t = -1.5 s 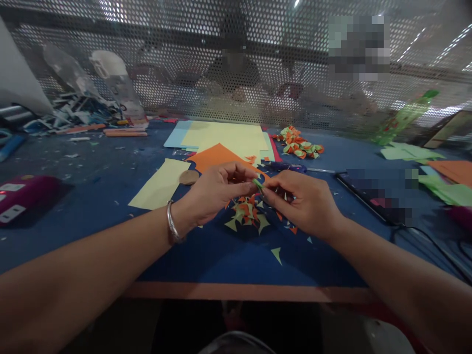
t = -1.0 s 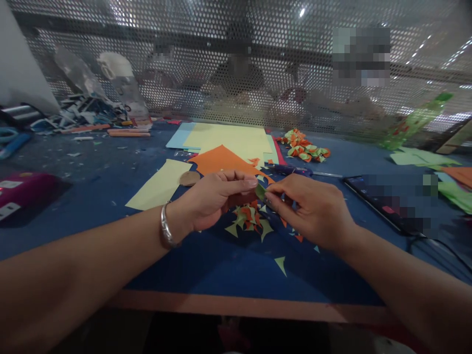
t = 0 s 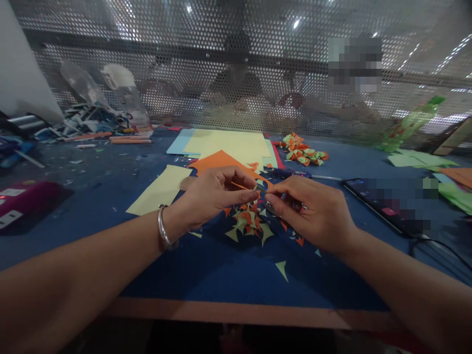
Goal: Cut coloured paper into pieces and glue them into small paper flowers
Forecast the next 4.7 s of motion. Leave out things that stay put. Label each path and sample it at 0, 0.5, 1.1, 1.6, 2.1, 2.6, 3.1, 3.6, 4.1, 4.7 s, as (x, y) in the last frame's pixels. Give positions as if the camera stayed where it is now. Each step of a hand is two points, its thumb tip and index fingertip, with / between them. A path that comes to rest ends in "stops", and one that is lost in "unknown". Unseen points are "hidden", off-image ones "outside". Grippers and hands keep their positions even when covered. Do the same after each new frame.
small green paper petal: (262, 194) (264, 194) (264, 193) (262, 200) (259, 203) (257, 213) (259, 211) (255, 196) (255, 195) (252, 192)
blue hot glue gun: (289, 174) (289, 174) (289, 174) (289, 174) (289, 174) (289, 174) (289, 174) (289, 174) (293, 177) (293, 160)
left hand: (262, 195)/(254, 188) (261, 199)/(260, 191) (261, 201)/(262, 193) (258, 204)/(261, 196) (257, 208)/(259, 199) (252, 222)/(259, 214) (256, 216)/(255, 216) (253, 197)/(246, 203) (254, 195)/(246, 203) (251, 192)/(244, 198)
right hand: (272, 198)/(268, 199) (278, 194)/(275, 197) (279, 195)/(276, 198) (275, 199)/(274, 202) (271, 205)/(268, 208) (271, 212)/(271, 219) (270, 211)/(271, 219) (303, 177)/(313, 181) (303, 186)/(312, 185) (297, 171)/(310, 175)

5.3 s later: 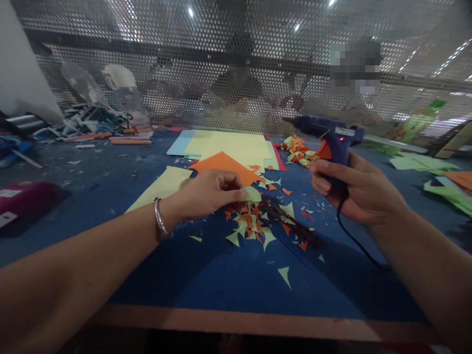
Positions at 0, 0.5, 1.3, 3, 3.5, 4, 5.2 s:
blue hot glue gun: (329, 136) (332, 141) (299, 178) hidden hidden hidden (294, 180)
left hand: (252, 195)/(242, 199) (248, 191)/(241, 197) (242, 194)/(237, 195) (241, 196)/(237, 197) (241, 197)/(237, 197) (240, 197)/(237, 197) (249, 194)/(240, 193)
right hand: (314, 163)/(323, 163) (314, 167)/(319, 173) (289, 197)/(286, 193) unknown

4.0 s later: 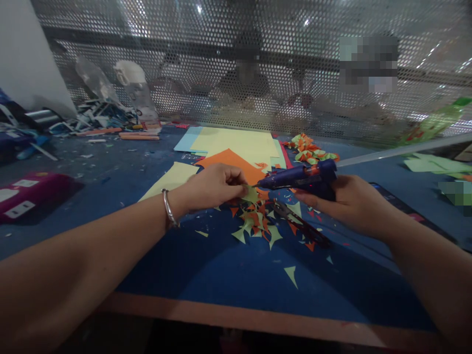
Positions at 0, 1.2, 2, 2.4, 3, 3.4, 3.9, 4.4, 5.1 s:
small green paper petal: (250, 195) (257, 187) (270, 196) (272, 201) (270, 194) (253, 188) (232, 205) (222, 204) (222, 204)
dark red-handled snips: (302, 225) (302, 225) (302, 225) (302, 225) (302, 225) (302, 225) (302, 225) (293, 219) (309, 212)
left hand: (247, 193)/(244, 194) (256, 191)/(247, 189) (270, 193)/(265, 201) (271, 203)/(266, 207) (272, 199)/(262, 205) (257, 193)/(247, 197) (230, 209)/(216, 214) (210, 164)/(207, 163) unknown

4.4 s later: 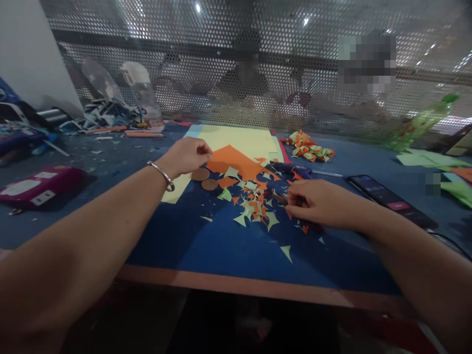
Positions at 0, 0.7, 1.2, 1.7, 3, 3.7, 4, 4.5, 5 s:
dark red-handled snips: (288, 204) (302, 196) (301, 190) (305, 178) (286, 179) (287, 180) (286, 181) stops
narrow yellow paper sheet: (176, 190) (176, 190) (171, 180) (172, 110) (239, 201) (240, 204) (240, 205) (239, 209) (240, 212)
right hand: (290, 207)/(297, 211) (297, 189)/(307, 192) (301, 181)/(308, 184) (302, 167)/(308, 172) (282, 188)/(280, 190) (281, 189)/(281, 191) (281, 189)/(280, 194) (281, 189)/(281, 197) (280, 190)/(281, 199)

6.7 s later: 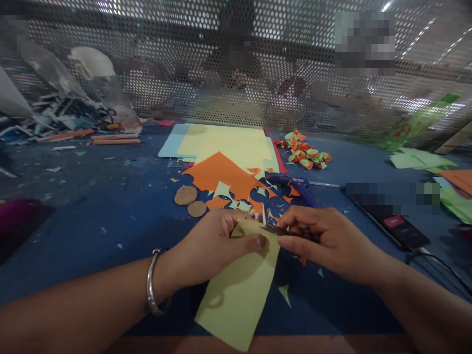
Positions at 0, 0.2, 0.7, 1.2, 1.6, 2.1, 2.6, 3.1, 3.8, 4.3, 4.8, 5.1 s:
dark red-handled snips: (281, 231) (281, 231) (280, 233) (279, 234) (278, 233) (277, 235) (277, 235) (276, 237) (276, 239) stops
narrow yellow paper sheet: (239, 283) (239, 285) (240, 287) (241, 287) (243, 289) (245, 292) (246, 294) (248, 296) (248, 299) (246, 301) stops
left hand: (274, 241)/(260, 249) (275, 243)/(259, 250) (274, 248)/(261, 254) (275, 248)/(263, 254) (278, 250)/(269, 256) (280, 253)/(265, 261) (288, 258)/(267, 262) (289, 261)/(264, 266) (291, 266)/(263, 267) (284, 272)/(264, 268) (283, 273)/(263, 271) (279, 271)/(262, 273)
right hand: (277, 240)/(281, 242) (276, 241)/(279, 243) (276, 243)/(281, 245) (275, 242)/(279, 245) (274, 243)/(280, 247) (274, 245)/(278, 249) (273, 247)/(279, 249) (272, 247)/(282, 251) (270, 248)/(284, 253) stops

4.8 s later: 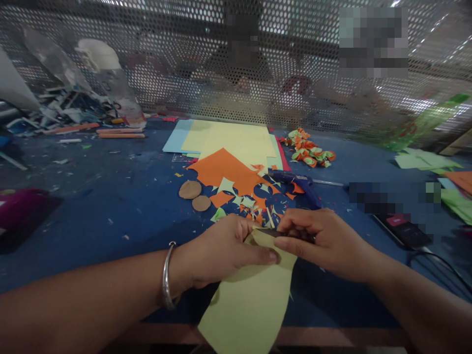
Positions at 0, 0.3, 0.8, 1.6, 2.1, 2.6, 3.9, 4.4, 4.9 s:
dark red-handled snips: (278, 233) (278, 234) (277, 235) (276, 235) (287, 221) (287, 214) (286, 217) (272, 219) hidden
narrow yellow paper sheet: (250, 292) (249, 293) (247, 295) (244, 296) (234, 289) (145, 203) (160, 206) stops
thin yellow paper sliver: hidden hidden hidden hidden hidden hidden (263, 215) (261, 236) (269, 218)
left hand: (288, 266)/(268, 263) (284, 264)/(267, 265) (282, 261)/(265, 265) (279, 265)/(268, 267) (272, 255)/(269, 259) (174, 174)/(179, 163) (255, 219)/(251, 223) (250, 231)/(255, 233) (274, 229)/(261, 221)
right hand: (273, 245)/(287, 249) (272, 244)/(288, 249) (272, 246)/(288, 250) (272, 243)/(286, 248) (279, 228)/(286, 233) (280, 220)/(294, 221) (282, 222)/(286, 212) (275, 242)/(267, 246) (275, 232)/(272, 232)

